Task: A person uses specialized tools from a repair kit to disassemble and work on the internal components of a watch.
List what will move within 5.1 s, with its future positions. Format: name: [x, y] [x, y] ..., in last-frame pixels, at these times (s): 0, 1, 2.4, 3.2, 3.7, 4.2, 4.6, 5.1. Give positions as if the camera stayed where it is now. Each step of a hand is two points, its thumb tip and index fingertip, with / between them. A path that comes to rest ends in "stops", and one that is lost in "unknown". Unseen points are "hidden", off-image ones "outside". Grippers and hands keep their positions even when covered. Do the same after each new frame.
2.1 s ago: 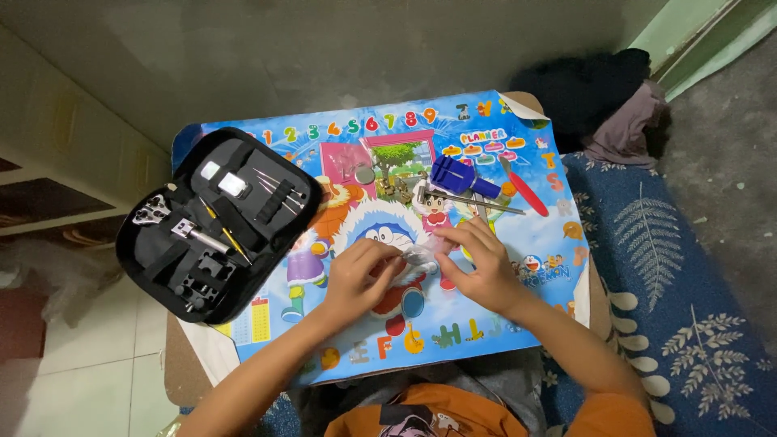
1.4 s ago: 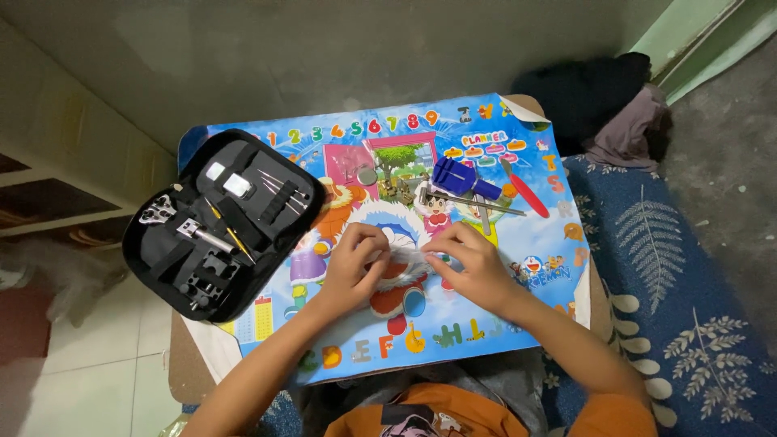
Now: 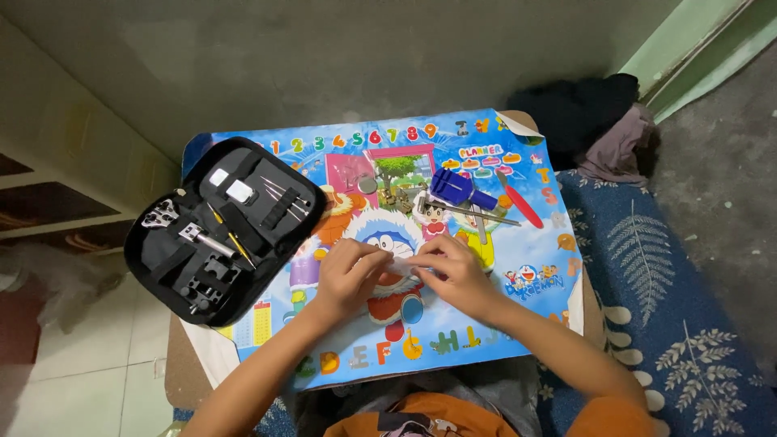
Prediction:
small clear plastic bag: [399, 263] [382, 263] [379, 261] [408, 276] [406, 289] [406, 293] [405, 294] [409, 290]
left hand: [389, 259]/[392, 257] [379, 266]/[381, 257] [356, 230]/[349, 227] [420, 322]/[414, 261] [420, 316]/[416, 275] [420, 313]/[415, 280] [418, 312]/[420, 283] [413, 302]/[423, 290]
right hand: [416, 269]/[406, 262] [407, 270]/[401, 262] [408, 289]/[397, 270] [410, 292]/[412, 289] [406, 304]/[415, 304] [410, 301]/[418, 301] stops

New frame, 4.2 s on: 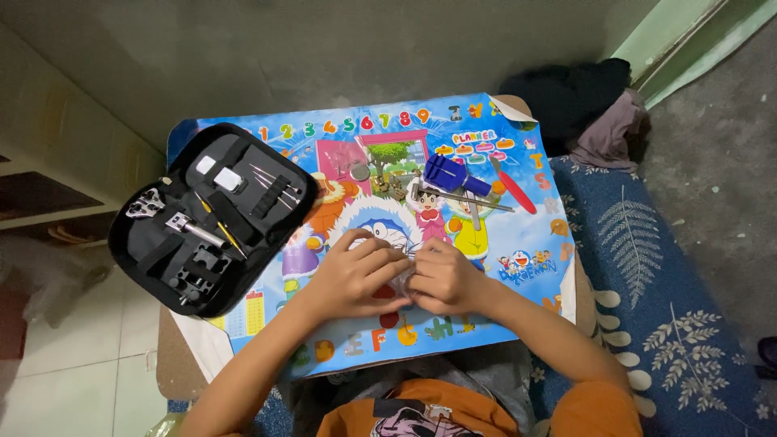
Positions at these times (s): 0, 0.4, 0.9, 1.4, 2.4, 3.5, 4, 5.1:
small clear plastic bag: [401, 280] [400, 282] [404, 278] [399, 279] [402, 271] [388, 270] [362, 238] [338, 206]
red-handled case knife: [514, 188] [514, 188] [514, 188] [514, 188] [514, 188] [514, 188] [514, 188] [500, 176]
left hand: [416, 301]/[410, 267] [413, 299]/[415, 271] [408, 290]/[418, 277] [392, 295]/[391, 277] [413, 294]/[414, 251] [409, 290]/[407, 262] [376, 249]/[372, 225] [350, 210]/[347, 194]
right hand: [405, 289]/[413, 289] [401, 290]/[413, 291] [402, 288]/[416, 290] [406, 281]/[413, 280] [409, 287]/[414, 281] [413, 281]/[406, 276] [443, 215]/[443, 217] [499, 174]/[497, 173]

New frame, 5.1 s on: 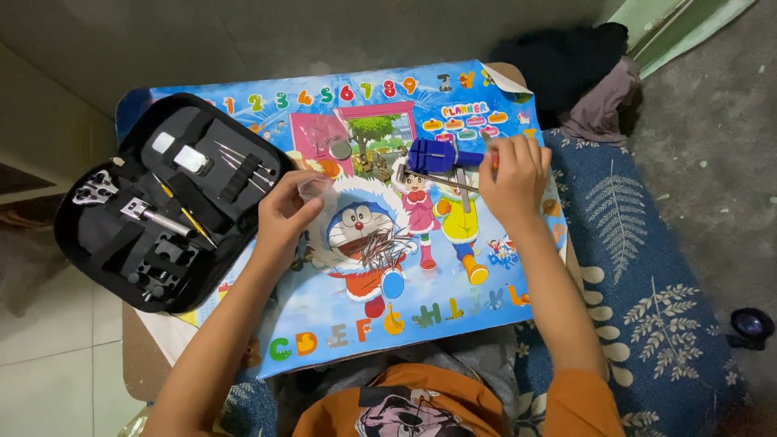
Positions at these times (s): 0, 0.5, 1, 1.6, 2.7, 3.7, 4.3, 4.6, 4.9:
small clear plastic bag: [316, 192] [320, 192] [323, 192] [322, 191] [337, 206] stops
metal tweezers: [464, 192] [470, 178] [476, 166] [516, 149] [472, 173] [455, 213] [464, 207] [469, 200] [472, 192]
red-handled case knife: [493, 155] [495, 152] [495, 154] [496, 155] [505, 170] stops
left hand: [328, 197]/[325, 178] [327, 200]/[326, 175] [332, 202]/[327, 172] [337, 203]/[328, 170] [355, 220]/[343, 187] [349, 219]/[337, 192] stops
right hand: [492, 153]/[490, 152] [460, 174]/[473, 166] [482, 171]/[486, 166] [519, 161]/[529, 154] [470, 186]/[452, 180] [424, 205]/[433, 190] [435, 197]/[447, 210] [442, 188]/[458, 206] [445, 184]/[463, 207]

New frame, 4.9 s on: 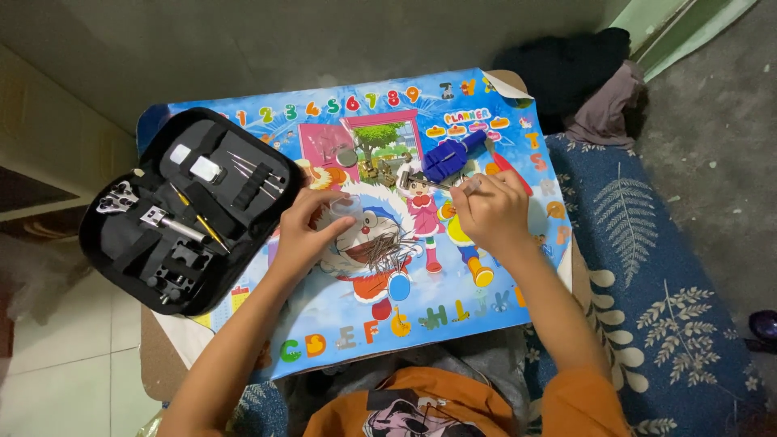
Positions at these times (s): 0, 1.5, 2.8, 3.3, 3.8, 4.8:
small clear plastic bag: [344, 208] [344, 207] [353, 214] [370, 234] [360, 226] [362, 229]
metal tweezers: [474, 191] [438, 232] [462, 219] [443, 239] [460, 225] [448, 234]
left hand: [354, 220]/[345, 198] [357, 217]/[349, 193] [363, 227]/[356, 197] [379, 247]/[378, 218] [369, 236]/[362, 207] [375, 245]/[370, 215]
right hand: [449, 185]/[467, 207] [413, 233]/[427, 238] [431, 219]/[427, 217] [415, 242]/[404, 240] [434, 220]/[437, 233] [415, 228]/[418, 232]

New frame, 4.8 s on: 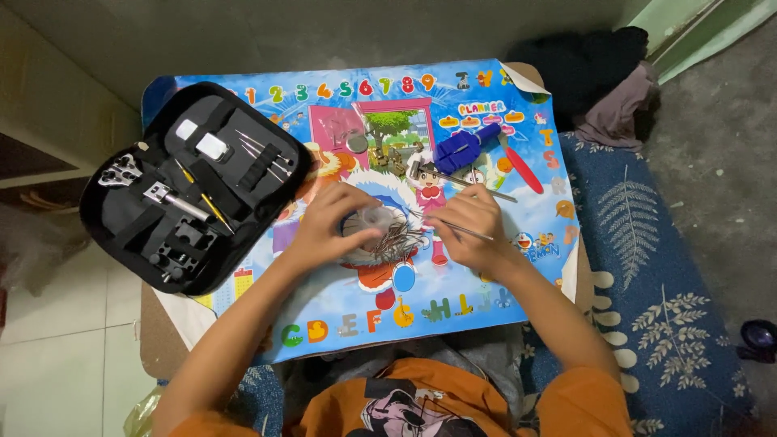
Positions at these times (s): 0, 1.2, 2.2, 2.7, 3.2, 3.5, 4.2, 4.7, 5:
small clear plastic bag: [371, 218] [379, 225] [376, 222] [377, 222] [379, 226] stops
metal tweezers: [459, 228] [457, 230] [443, 221] [441, 223] [466, 209] [471, 246] [444, 223] [441, 227] [452, 227]
left hand: [384, 235]/[380, 205] [390, 241]/[388, 210] [388, 237]/[385, 207] [388, 238]/[386, 207] [390, 241]/[387, 210] stops
right hand: [427, 220]/[428, 224] [429, 225]/[433, 225] [423, 226]/[421, 224] [422, 227]/[421, 226] [443, 209]/[434, 213] [443, 244]/[433, 233] [420, 222]/[426, 224] [418, 223]/[425, 228] [429, 223]/[417, 207]

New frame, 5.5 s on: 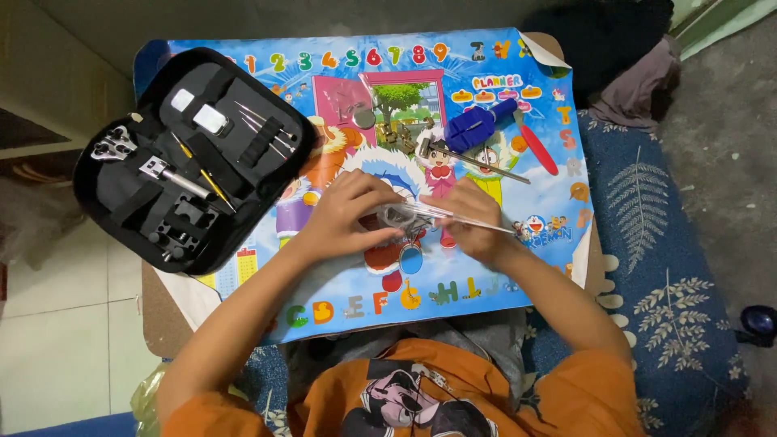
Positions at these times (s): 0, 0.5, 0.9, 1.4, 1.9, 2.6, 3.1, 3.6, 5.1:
small clear plastic bag: [393, 215] [377, 195] [375, 192] [379, 193] [383, 197] [386, 206] [393, 213] [384, 202] [388, 212]
metal tweezers: [464, 220] [465, 189] [452, 199] [447, 201] [437, 211] [480, 186] [465, 208] [458, 191] [460, 239]
left hand: [406, 234]/[404, 202] [387, 205]/[381, 179] [387, 204]/[380, 178] [388, 205]/[382, 181] [391, 206]/[385, 183] [399, 219]/[393, 194] [404, 230]/[400, 199] [394, 218]/[391, 185] [399, 227]/[396, 198]
right hand: [441, 221]/[419, 201] [437, 188]/[439, 197] [425, 195]/[437, 210] [418, 199]/[437, 220] [413, 203]/[426, 223] [465, 183]/[450, 211] [447, 201]/[441, 229] [433, 184]/[448, 206] [437, 236]/[427, 226]

